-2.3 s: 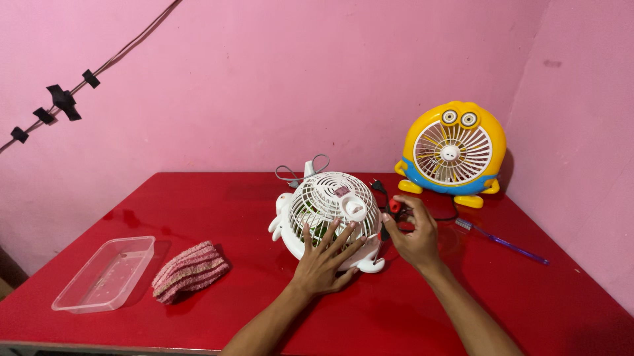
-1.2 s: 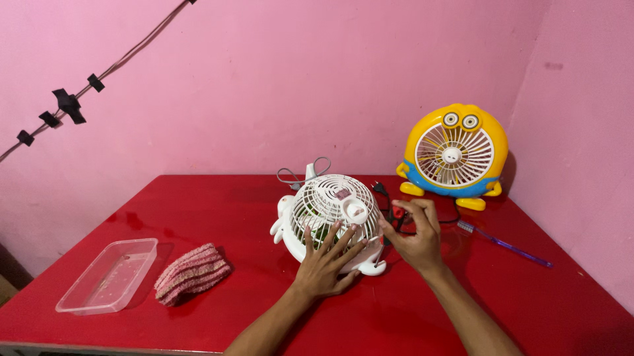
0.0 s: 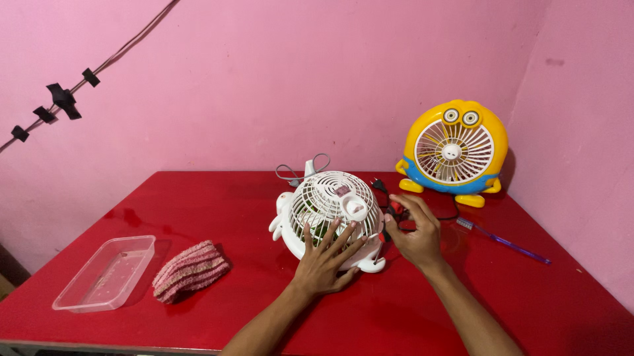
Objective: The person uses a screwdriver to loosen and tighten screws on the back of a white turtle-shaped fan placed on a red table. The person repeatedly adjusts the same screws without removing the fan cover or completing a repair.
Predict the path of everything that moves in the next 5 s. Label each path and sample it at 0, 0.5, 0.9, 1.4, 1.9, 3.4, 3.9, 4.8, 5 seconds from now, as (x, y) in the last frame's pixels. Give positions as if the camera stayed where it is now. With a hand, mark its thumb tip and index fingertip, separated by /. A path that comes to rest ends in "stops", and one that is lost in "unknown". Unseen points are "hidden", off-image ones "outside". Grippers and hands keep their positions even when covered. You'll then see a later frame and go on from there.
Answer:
right hand: (388, 215)/(394, 195) (384, 219)/(393, 196) (386, 218)/(398, 200) (384, 218)/(396, 195) (390, 218)/(402, 197) stops

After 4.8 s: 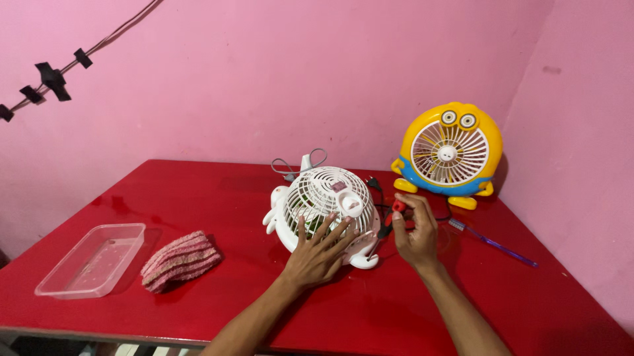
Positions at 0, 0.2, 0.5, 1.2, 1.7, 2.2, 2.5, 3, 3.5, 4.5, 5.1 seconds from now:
red and black screwdriver: (388, 223) (390, 225) (385, 219) (388, 220) (395, 218) (416, 212) (392, 221) (384, 223) (388, 215) (379, 213) (382, 211)
left hand: (342, 257)/(355, 231) (343, 257)/(356, 230) (345, 260)/(355, 230) (315, 239)/(312, 204) (306, 259)/(294, 199) (330, 269)/(319, 212) (341, 266)/(333, 216) (344, 267)/(341, 219) (340, 269)/(349, 225) stops
right hand: (394, 211)/(398, 195) (384, 215)/(401, 197) (388, 216)/(402, 197) (391, 218)/(404, 195) (399, 213)/(415, 191) (425, 207)/(451, 191) (396, 217)/(418, 197) (384, 220)/(404, 200) (382, 211)/(403, 192) (379, 201)/(391, 193) (378, 204)/(391, 189)

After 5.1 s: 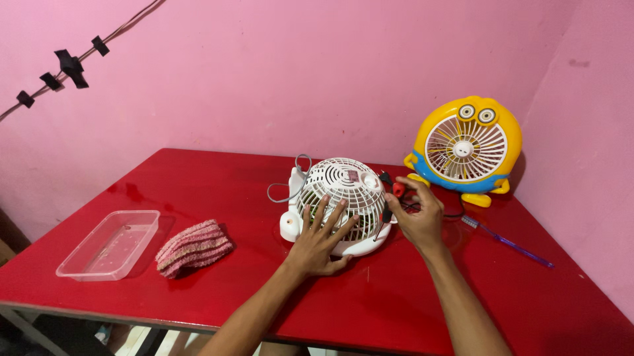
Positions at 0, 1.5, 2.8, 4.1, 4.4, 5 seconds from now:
right hand: (387, 197)/(401, 181) (389, 195)/(409, 183) (396, 196)/(402, 178) stops

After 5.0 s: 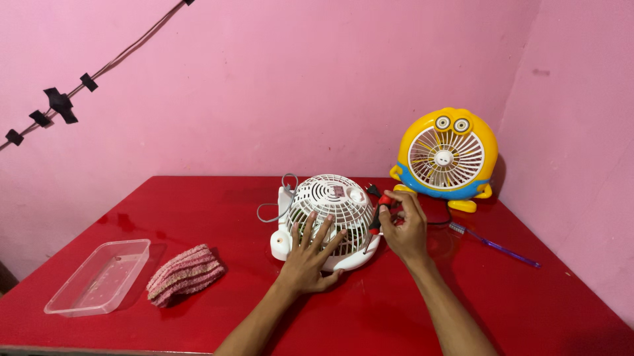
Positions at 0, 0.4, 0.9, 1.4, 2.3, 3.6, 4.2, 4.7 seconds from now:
left hand: (340, 271)/(343, 230) (338, 273)/(344, 231) (341, 271)/(343, 232) (341, 273)/(343, 233) (341, 273)/(344, 233) (308, 252)/(301, 213) (309, 255)/(302, 213) (312, 258)/(309, 217)

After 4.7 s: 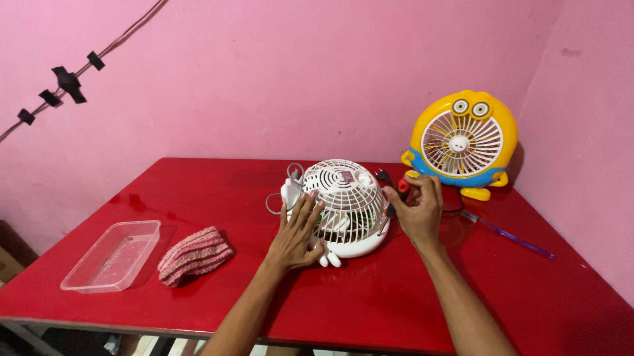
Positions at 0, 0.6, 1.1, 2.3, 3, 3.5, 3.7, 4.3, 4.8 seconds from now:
left hand: (321, 243)/(319, 201) (331, 244)/(328, 204) stops
right hand: (389, 189)/(407, 179) (389, 187)/(403, 178) (394, 185)/(401, 174) (390, 189)/(401, 175) (390, 189)/(405, 178) (384, 191)/(402, 176) (390, 191)/(395, 171) (396, 188)/(398, 174) (398, 188)/(409, 179)

